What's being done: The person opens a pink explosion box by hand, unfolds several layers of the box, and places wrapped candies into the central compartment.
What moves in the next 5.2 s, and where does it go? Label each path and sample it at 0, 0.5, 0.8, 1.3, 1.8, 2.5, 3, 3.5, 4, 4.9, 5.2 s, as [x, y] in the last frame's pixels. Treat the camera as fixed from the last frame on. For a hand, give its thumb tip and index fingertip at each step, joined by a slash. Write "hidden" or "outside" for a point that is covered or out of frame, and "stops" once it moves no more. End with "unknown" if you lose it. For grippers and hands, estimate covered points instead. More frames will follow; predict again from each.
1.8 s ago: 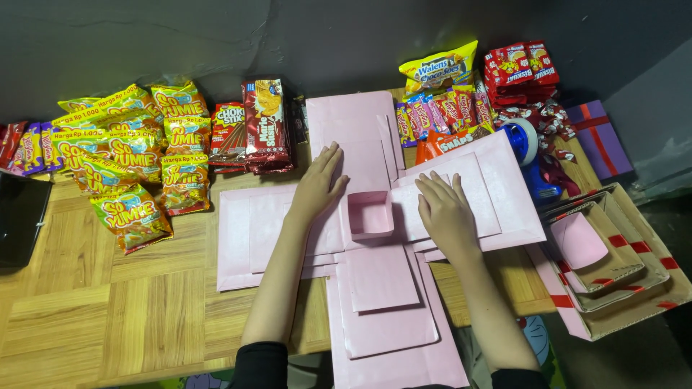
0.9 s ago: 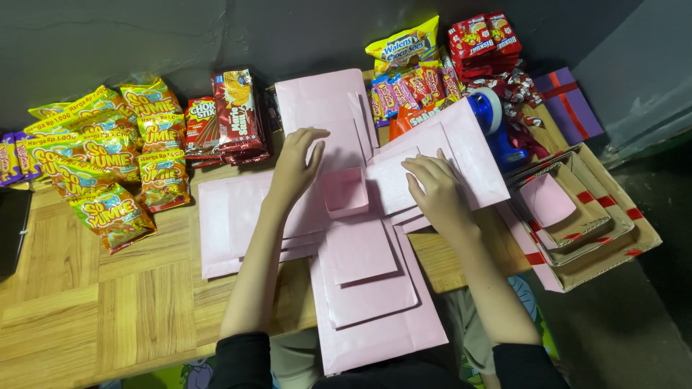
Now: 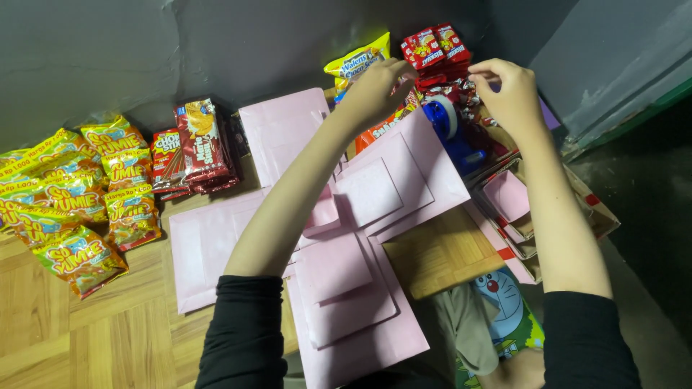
red wrapped candy: hidden hidden hidden hidden hidden hidden hidden hidden hidden [324, 180] [309, 188]
left hand: [410, 82]/[416, 81] [416, 84]/[421, 79] [409, 84]/[414, 80] [407, 78]/[413, 75] [407, 79]/[413, 76] [388, 80]/[394, 77] [371, 88]/[380, 90] [366, 108]/[379, 109] [307, 141]/[326, 138] [255, 134]/[253, 142] [251, 133]/[249, 140]
right hand: [477, 78]/[469, 72] [474, 103]/[474, 89] [457, 98]/[453, 85] [459, 115]/[458, 90] [466, 108]/[465, 93] [487, 84]/[482, 73] [481, 86]/[479, 76] [417, 106]/[411, 89] [330, 167]/[318, 150] [319, 197]/[320, 180] [317, 185]/[314, 183]

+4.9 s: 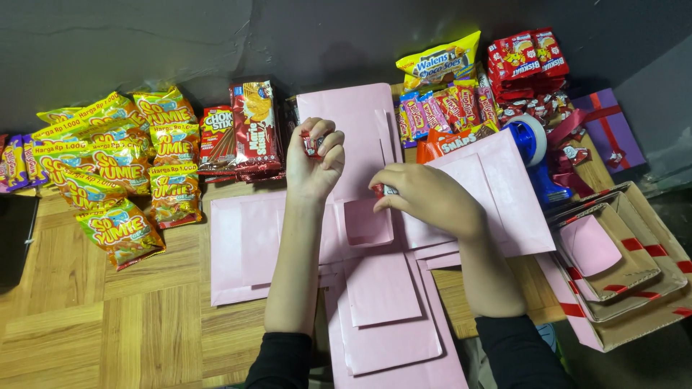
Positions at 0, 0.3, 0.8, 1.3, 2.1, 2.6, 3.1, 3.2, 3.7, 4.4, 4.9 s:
red wrapped candy: [383, 190] [363, 196] [354, 218] [351, 228] stops
red wrapped candy: hidden hidden hidden hidden hidden [334, 143] [344, 144] [349, 143] [358, 152] [377, 178] [371, 169]
red wrapped candy: hidden hidden hidden hidden hidden [317, 147] [330, 146] [334, 146] [344, 151] stops
red wrapped candy: hidden hidden hidden hidden hidden [320, 135] [337, 132] [341, 133] [353, 134] [344, 135] [345, 131]
left hand: [309, 122]/[305, 131] [306, 121]/[302, 128] [299, 118]/[297, 127] [305, 120]/[301, 127] [304, 119]/[301, 128] [316, 128]/[324, 120] [326, 128]/[348, 113] [332, 129]/[355, 114] [344, 122]/[367, 127] [335, 127]/[364, 121] [336, 123]/[366, 116]
right hand: [373, 208]/[375, 187] [372, 192]/[368, 189] [365, 218]/[369, 220] [367, 224]/[372, 228] [358, 230]/[370, 233] [367, 229]/[371, 233] [359, 211]/[356, 205] [362, 178]/[357, 170] [365, 162]/[358, 143] [379, 184]/[366, 169] [372, 174]/[364, 162]

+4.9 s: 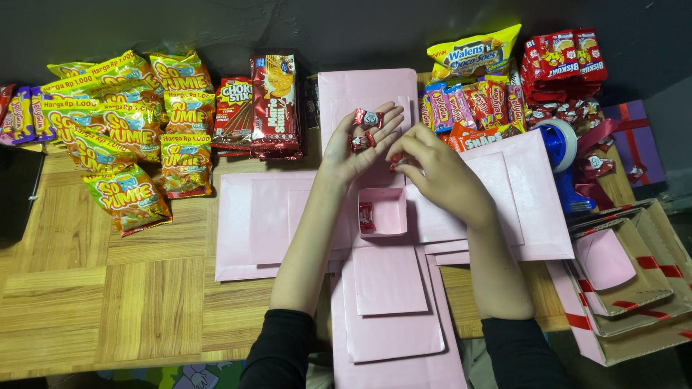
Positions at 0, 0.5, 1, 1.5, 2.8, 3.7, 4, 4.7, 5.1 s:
red wrapped candy: [397, 162] [386, 176] [386, 200] [375, 209] stops
red wrapped candy: [362, 142] [360, 139] [360, 140] [361, 140] [386, 212] stops
red wrapped candy: [369, 119] [366, 116] [367, 117] [368, 118] [366, 114] [362, 127] [382, 144] [378, 137] [378, 156]
left hand: [360, 109]/[393, 104] [356, 106]/[390, 101] [357, 107]/[391, 101] [360, 107]/[392, 103] [356, 101]/[390, 96] [359, 100]/[390, 121] [383, 117]/[393, 149] [373, 129]/[376, 123] [378, 146]/[380, 141]
right hand: [397, 168]/[390, 154] [391, 190]/[389, 185] [396, 197]/[380, 172] [385, 190]/[374, 174] [381, 218]/[382, 198] [365, 159]/[371, 150] [381, 151]/[379, 121] [388, 139]/[389, 143] [387, 153]/[380, 136]

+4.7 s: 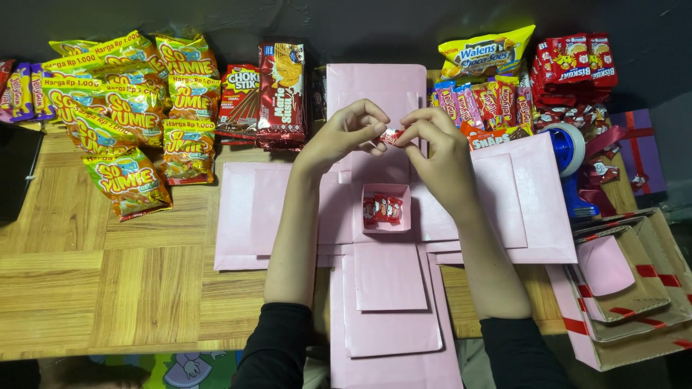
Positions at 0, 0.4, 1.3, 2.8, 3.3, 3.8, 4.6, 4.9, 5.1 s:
red wrapped candy: [390, 137] [388, 157] [373, 215] hidden hidden hidden hidden hidden hidden
handful of red wrapped candies: hidden hidden hidden hidden hidden [586, 128] [639, 86] [622, 115] [563, 186]
left hand: [385, 129]/[388, 122] [388, 146]/[391, 141] [364, 112]/[369, 103] [483, 148]/[488, 146] [549, 119]/[556, 120] [540, 113]/[548, 117] [447, 109]/[456, 112] [397, 105]/[408, 99] [398, 105]/[413, 93]
right hand: [401, 140]/[402, 144] [397, 154]/[390, 137] [373, 216]/[375, 209] [578, 117]/[566, 110] [573, 136]/[570, 108] [587, 134]/[579, 115] [629, 87]/[644, 74] [603, 117]/[613, 108] [585, 178]/[557, 174]

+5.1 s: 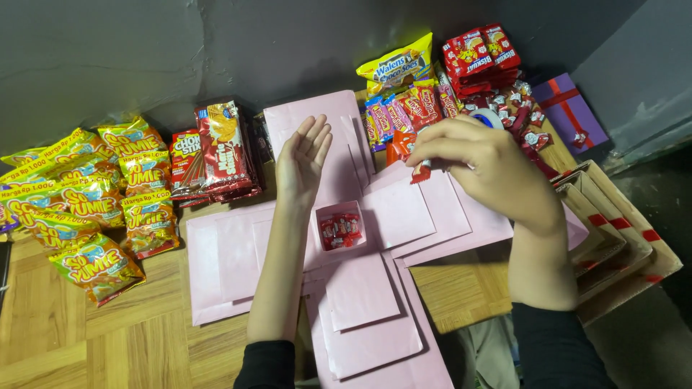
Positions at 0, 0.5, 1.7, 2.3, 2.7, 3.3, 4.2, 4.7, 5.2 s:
red wrapped candy: hidden hidden [362, 201] [359, 182] [335, 203] [330, 204] [328, 213] [340, 236] [339, 244]
handful of red wrapped candies: [422, 171] [335, 170] [277, 160] stops
left hand: [299, 133]/[313, 120] [321, 137]/[346, 132] [269, 139]/[277, 128] [262, 138]/[268, 128] [260, 137]/[268, 127] [265, 137]/[270, 129] [271, 139]/[277, 131] [267, 139]/[272, 132] [266, 139]/[270, 131]
right hand: [438, 159]/[411, 162] [343, 168]/[328, 171] [365, 206]/[365, 192] [366, 187]/[358, 182] [349, 209]/[343, 202] [357, 193]/[317, 193] [335, 207]/[323, 194] [343, 223]/[339, 235] [353, 235]/[349, 244]

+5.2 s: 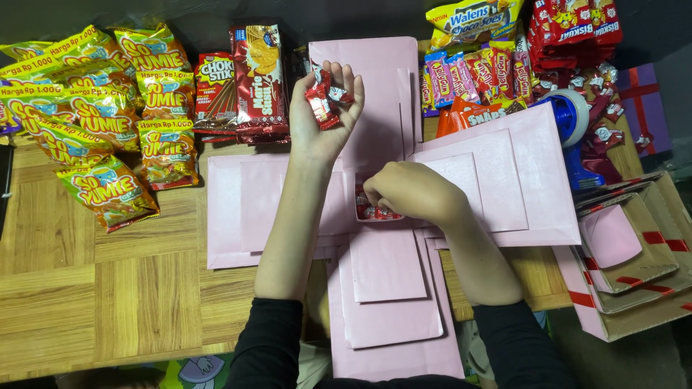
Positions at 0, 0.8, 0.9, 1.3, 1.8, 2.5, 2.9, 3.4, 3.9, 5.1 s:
red wrapped candy: [338, 95] [378, 108] [380, 108] [383, 102] [390, 101] [390, 114] [387, 181] [375, 194] [371, 196] [378, 192]
handful of red wrapped candies: [321, 103] [360, 110] [360, 109] [362, 110] [358, 108] [354, 105] [344, 106] [343, 105] [342, 104] [389, 117]
left hand: [319, 73]/[326, 64] [359, 85]/[380, 74] [360, 88]/[376, 76] [361, 86]/[377, 78] [358, 83]/[372, 75] [352, 82]/[367, 74] [346, 82]/[355, 74] [345, 80]/[354, 73] [344, 80]/[354, 71] [398, 88]/[411, 124]
right hand: [396, 200]/[389, 209] [373, 115]/[376, 99] [375, 115]/[377, 97] [386, 106]/[380, 94] [391, 112]/[408, 88] [386, 125]/[388, 100] [385, 184]/[389, 177] [402, 184]/[390, 194] [398, 190]/[388, 197] [431, 97]/[412, 81]

